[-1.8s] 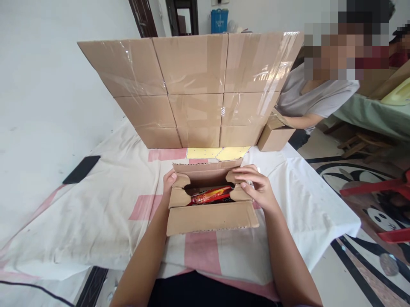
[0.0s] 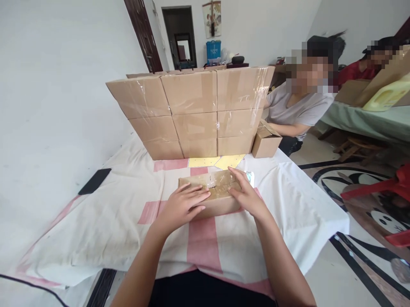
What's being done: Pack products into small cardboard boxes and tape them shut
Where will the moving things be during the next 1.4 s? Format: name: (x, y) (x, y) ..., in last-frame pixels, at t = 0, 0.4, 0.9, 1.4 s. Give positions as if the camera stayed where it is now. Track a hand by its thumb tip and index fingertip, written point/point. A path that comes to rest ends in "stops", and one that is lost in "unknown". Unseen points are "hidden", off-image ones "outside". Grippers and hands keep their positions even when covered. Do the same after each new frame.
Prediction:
small brown cardboard box: (212, 194) (198, 184) stops
left hand: (204, 206)/(212, 196) (191, 193)/(198, 182) (211, 197)/(217, 187) (249, 211)/(243, 183)
right hand: (230, 187)/(229, 167) (273, 169)/(269, 168) (261, 172)/(258, 173) (266, 168)/(254, 168)

